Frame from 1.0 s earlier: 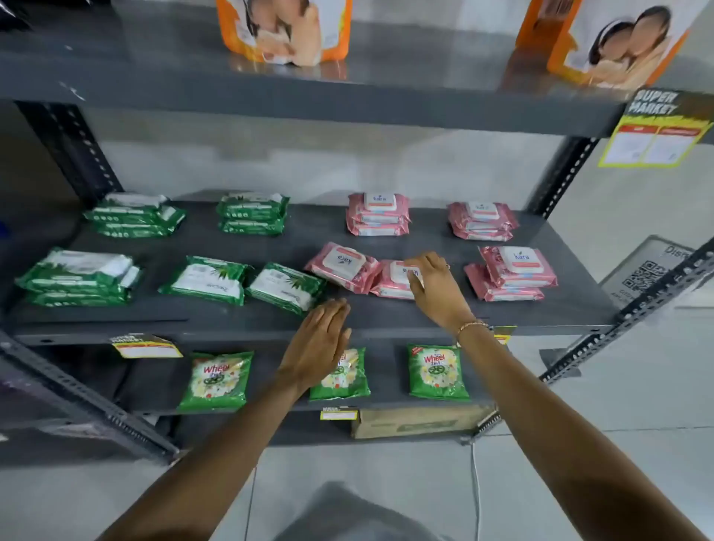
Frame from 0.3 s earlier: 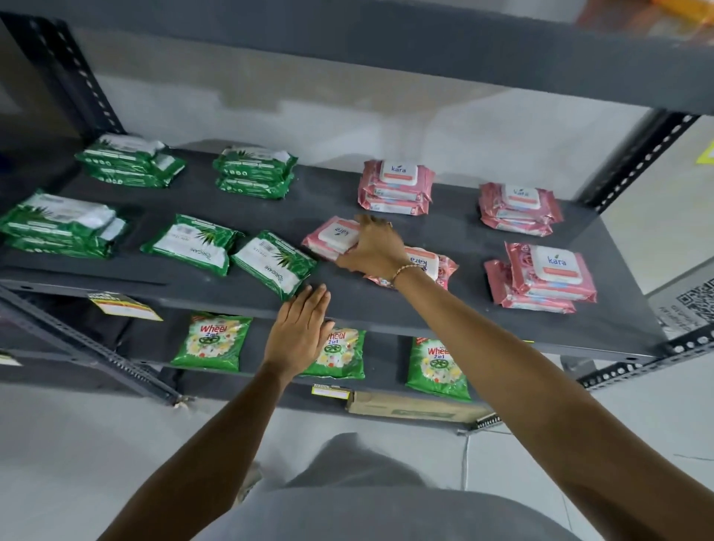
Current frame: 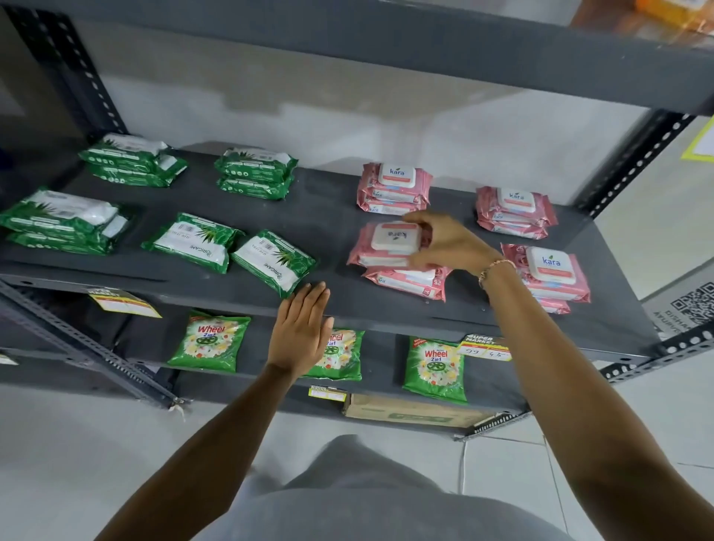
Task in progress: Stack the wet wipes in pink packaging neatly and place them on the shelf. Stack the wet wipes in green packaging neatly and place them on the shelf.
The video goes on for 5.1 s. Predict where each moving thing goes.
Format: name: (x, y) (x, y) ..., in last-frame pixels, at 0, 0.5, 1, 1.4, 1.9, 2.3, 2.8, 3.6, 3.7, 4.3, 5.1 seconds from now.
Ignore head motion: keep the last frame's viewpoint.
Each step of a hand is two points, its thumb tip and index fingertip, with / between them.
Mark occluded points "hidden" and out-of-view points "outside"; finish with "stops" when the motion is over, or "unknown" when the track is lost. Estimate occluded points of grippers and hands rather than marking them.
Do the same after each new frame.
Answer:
pink wet wipes pack: (390, 243) (407, 244) (407, 249) (405, 253) (399, 246) (393, 246) (392, 244) (376, 243) stops
pink wet wipes pack: (407, 280) (407, 280) (390, 286) (396, 285) (400, 274) (391, 277) (390, 274) (378, 271) stops
green wet wipes pack: (273, 262) (273, 262) (273, 262) (273, 262) (273, 262) (273, 262) (273, 262) (276, 254) (282, 243) (176, 225) (207, 227)
green wet wipes pack: (194, 242) (194, 242) (194, 242) (194, 242) (194, 242) (194, 242) (194, 242) (194, 242) (194, 242) (194, 242) (224, 258)
left hand: (329, 313)/(323, 296) (377, 284)/(369, 301) (380, 235)/(364, 253) (372, 244)/(375, 296) (389, 236)/(382, 257) (381, 236)/(373, 251) (383, 231)/(368, 257) (147, 290)/(144, 263) (149, 294)/(146, 263) (143, 284)/(147, 263) (153, 216)/(155, 247)
right hand: (410, 265)/(402, 224) (411, 234)/(417, 243) (420, 229)/(426, 259) (412, 224)/(420, 250) (426, 228)/(409, 249) (419, 245)/(417, 250) (420, 239)/(423, 248) (266, 278)/(292, 232) (272, 259)/(296, 233) (176, 251)/(184, 210) (214, 190)/(261, 177)

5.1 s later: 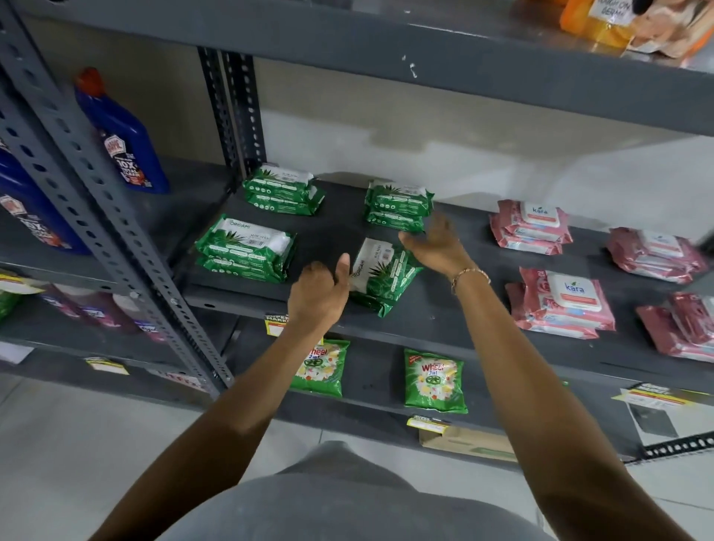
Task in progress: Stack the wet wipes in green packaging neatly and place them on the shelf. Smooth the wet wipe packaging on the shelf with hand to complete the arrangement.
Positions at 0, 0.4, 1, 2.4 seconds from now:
left hand: (345, 257)/(327, 284) (359, 259)/(348, 290) (371, 253)/(360, 266) (408, 263)/(395, 237)
right hand: (396, 233)/(426, 220) (401, 255)/(417, 265) (406, 275)/(411, 276) (551, 277)/(558, 264)

